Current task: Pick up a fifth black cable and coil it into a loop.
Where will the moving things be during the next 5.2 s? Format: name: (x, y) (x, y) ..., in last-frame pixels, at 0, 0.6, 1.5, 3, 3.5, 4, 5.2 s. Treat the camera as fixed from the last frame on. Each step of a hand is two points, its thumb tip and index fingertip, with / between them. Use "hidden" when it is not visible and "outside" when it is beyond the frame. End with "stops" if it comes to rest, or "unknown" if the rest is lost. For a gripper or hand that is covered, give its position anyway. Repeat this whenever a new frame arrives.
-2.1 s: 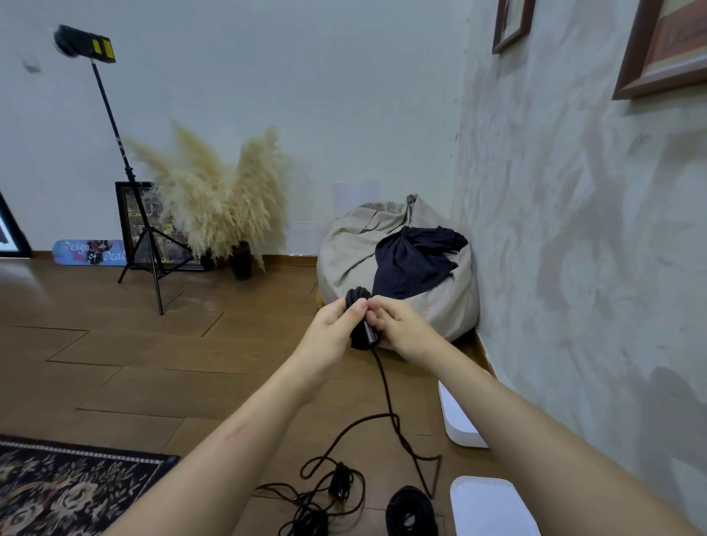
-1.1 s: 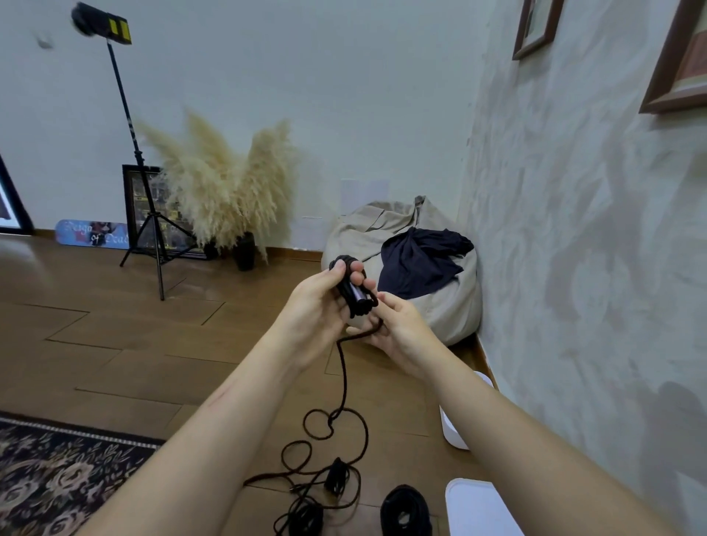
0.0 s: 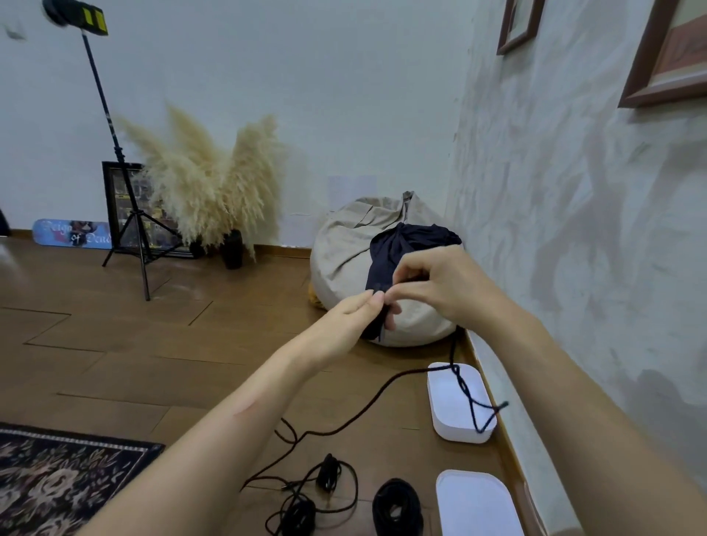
long black cable: (374, 320) (370, 301) (363, 288) (350, 301) (348, 297) (355, 302) (351, 305)
left hand: (382, 291)/(399, 312) (373, 295)/(384, 318) (372, 296)/(385, 296) (379, 315)/(373, 305) (366, 316)/(370, 305) (358, 298)/(371, 316) (361, 311)/(363, 321)
right hand: (384, 294)/(395, 293) (388, 280)/(383, 284) (370, 313)/(359, 312) (379, 310)/(379, 325) (378, 323)/(382, 336) (395, 282)/(383, 290) (369, 325)/(364, 332)

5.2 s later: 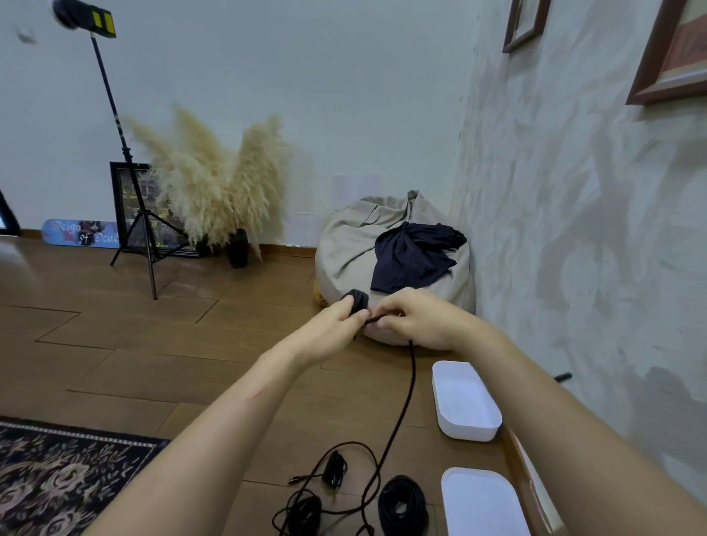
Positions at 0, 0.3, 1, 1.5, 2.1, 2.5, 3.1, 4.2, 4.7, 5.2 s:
long black cable: (358, 302) (366, 311) (355, 308) (345, 284) (355, 290) (360, 298) (350, 298) (368, 306) (326, 287) (360, 337)
left hand: (368, 308)/(370, 318) (378, 310)/(374, 333) (362, 302)/(369, 329) (348, 271)/(362, 297) (364, 280)/(374, 307) (368, 291)/(379, 317) (359, 290)/(369, 315) (380, 280)/(395, 301) (338, 288)/(338, 304) (379, 349)/(370, 351)
right hand: (376, 322)/(371, 328) (375, 306)/(377, 306) (385, 309)/(389, 301) (402, 286)/(387, 290) (402, 296)/(386, 301) (394, 308)/(389, 308) (413, 323)/(399, 337) (380, 310)/(364, 303) (348, 345)/(347, 354) (373, 334)/(368, 338)

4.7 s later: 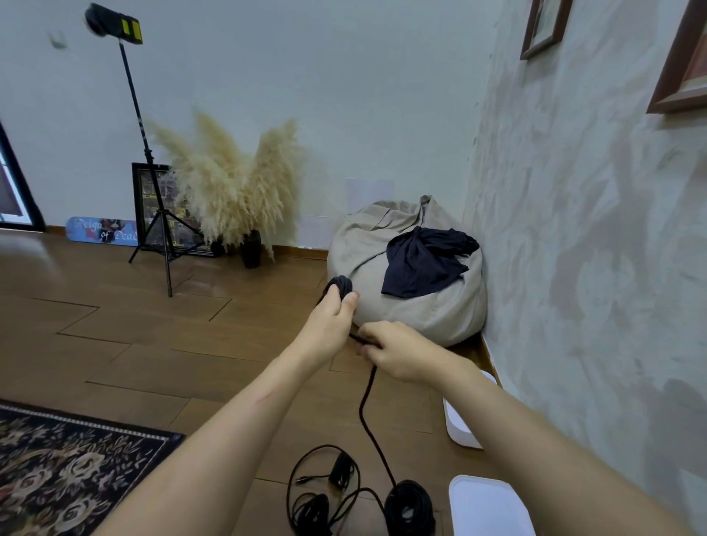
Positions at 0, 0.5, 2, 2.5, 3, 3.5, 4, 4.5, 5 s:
long black cable: (340, 288) (373, 338) (366, 325) (365, 314) (359, 310) (362, 314) (381, 237) (376, 78) (358, 282)
left hand: (352, 290)/(352, 305) (391, 351)/(382, 353) (376, 325)/(373, 340) (377, 315)/(368, 330) (372, 310)/(366, 327) (376, 314)/(374, 331) (397, 238)/(403, 253) (392, 69)/(399, 92) (373, 280)/(370, 300)
right hand: (360, 346)/(360, 355) (386, 336)/(381, 339) (378, 339)/(377, 332) (389, 320)/(377, 316) (407, 315)/(392, 287) (422, 308)/(401, 305) (409, 227)/(427, 217) outside/(451, 0) (413, 283)/(399, 263)

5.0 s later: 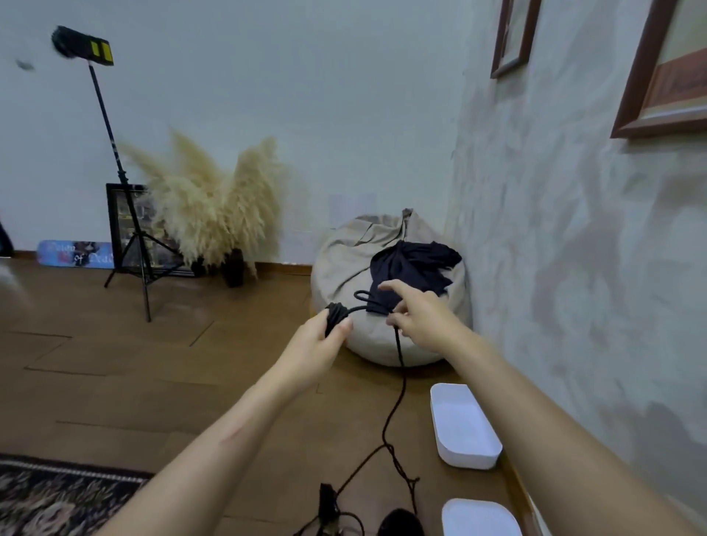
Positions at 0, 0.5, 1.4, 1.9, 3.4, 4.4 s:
long black cable: (336, 316) (353, 345) (331, 305) (327, 26) (352, 224) (336, 312)
left hand: (350, 316)/(348, 337) (362, 349)/(362, 366) (344, 303)/(340, 326) (342, 20)/(340, 57) (362, 216)/(375, 233) (347, 317)/(353, 313)
right hand: (393, 313)/(378, 293) (385, 340)/(372, 336) (378, 313)/(381, 307) (406, 44)/(413, 42) (371, 193)/(366, 193) (345, 376)/(337, 389)

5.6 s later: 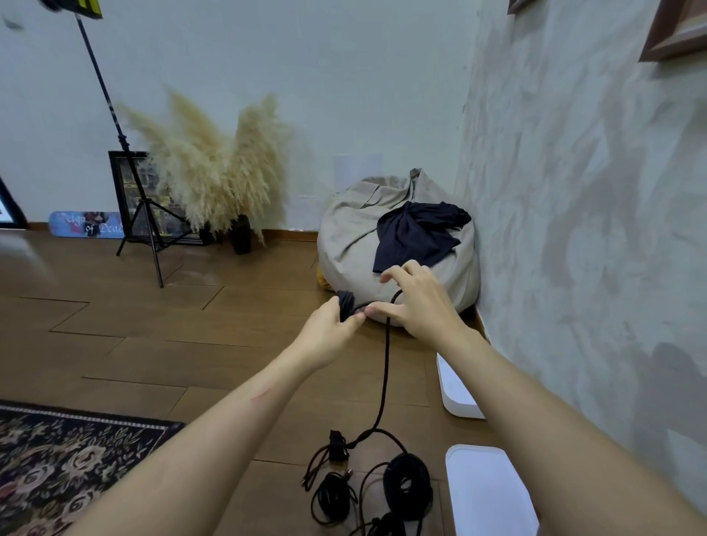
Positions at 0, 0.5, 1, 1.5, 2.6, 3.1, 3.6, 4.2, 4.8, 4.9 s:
long black cable: (346, 304) (335, 297) (340, 295) (350, 303) (341, 294) (333, 284) (314, 278) (306, 281) (293, 271) (294, 273)
left hand: (363, 308)/(355, 311) (353, 300)/(343, 307) (359, 299)/(352, 299) (367, 308)/(359, 308) (357, 298)/(348, 301) (352, 289)/(342, 292) (334, 279)/(325, 285) (326, 282)/(319, 288) (314, 273)/(306, 276) (315, 276)/(307, 280)
right hand: (364, 306)/(383, 282) (382, 308)/(381, 292) (387, 319)/(378, 305) (375, 314)/(372, 330) (384, 298)/(382, 294) (375, 306)/(399, 315) (382, 302)/(384, 301) (392, 296)/(376, 294) stops

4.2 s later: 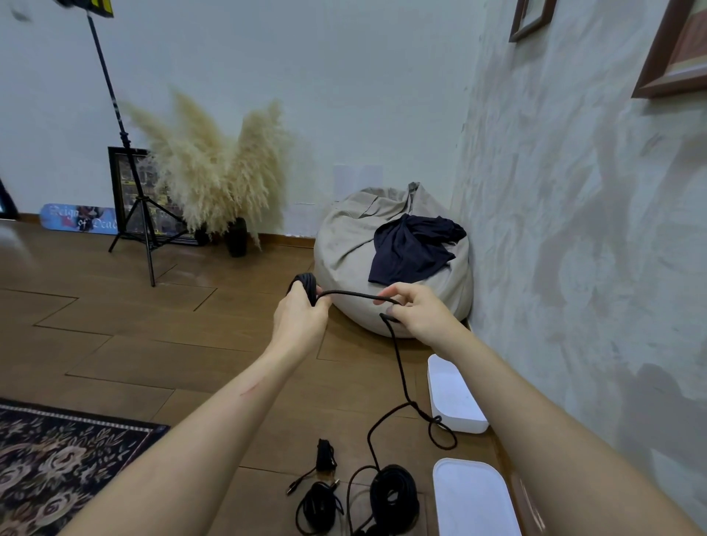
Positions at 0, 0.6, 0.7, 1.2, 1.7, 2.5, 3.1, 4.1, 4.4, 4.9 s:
long black cable: (307, 287) (294, 277) (296, 280) (257, 257) (336, 302) (393, 311) (358, 281) (319, 276) (319, 282) (334, 295)
left hand: (326, 290)/(319, 295) (314, 281)/(307, 283) (315, 283)/(308, 287) (278, 257)/(272, 260) (351, 303)/(346, 318) (404, 318)/(407, 331) (368, 281)/(377, 277) (334, 277)/(340, 281) (331, 274)/(338, 282) (350, 303)/(346, 305)
right hand: (391, 307)/(375, 304) (390, 308)/(377, 307) (389, 307)/(379, 305) (387, 266)/(393, 278) (399, 269)/(398, 265) (390, 278)/(394, 281) (365, 319)/(348, 294) (335, 346)/(334, 359) (343, 340)/(347, 359) (361, 334)/(364, 347)

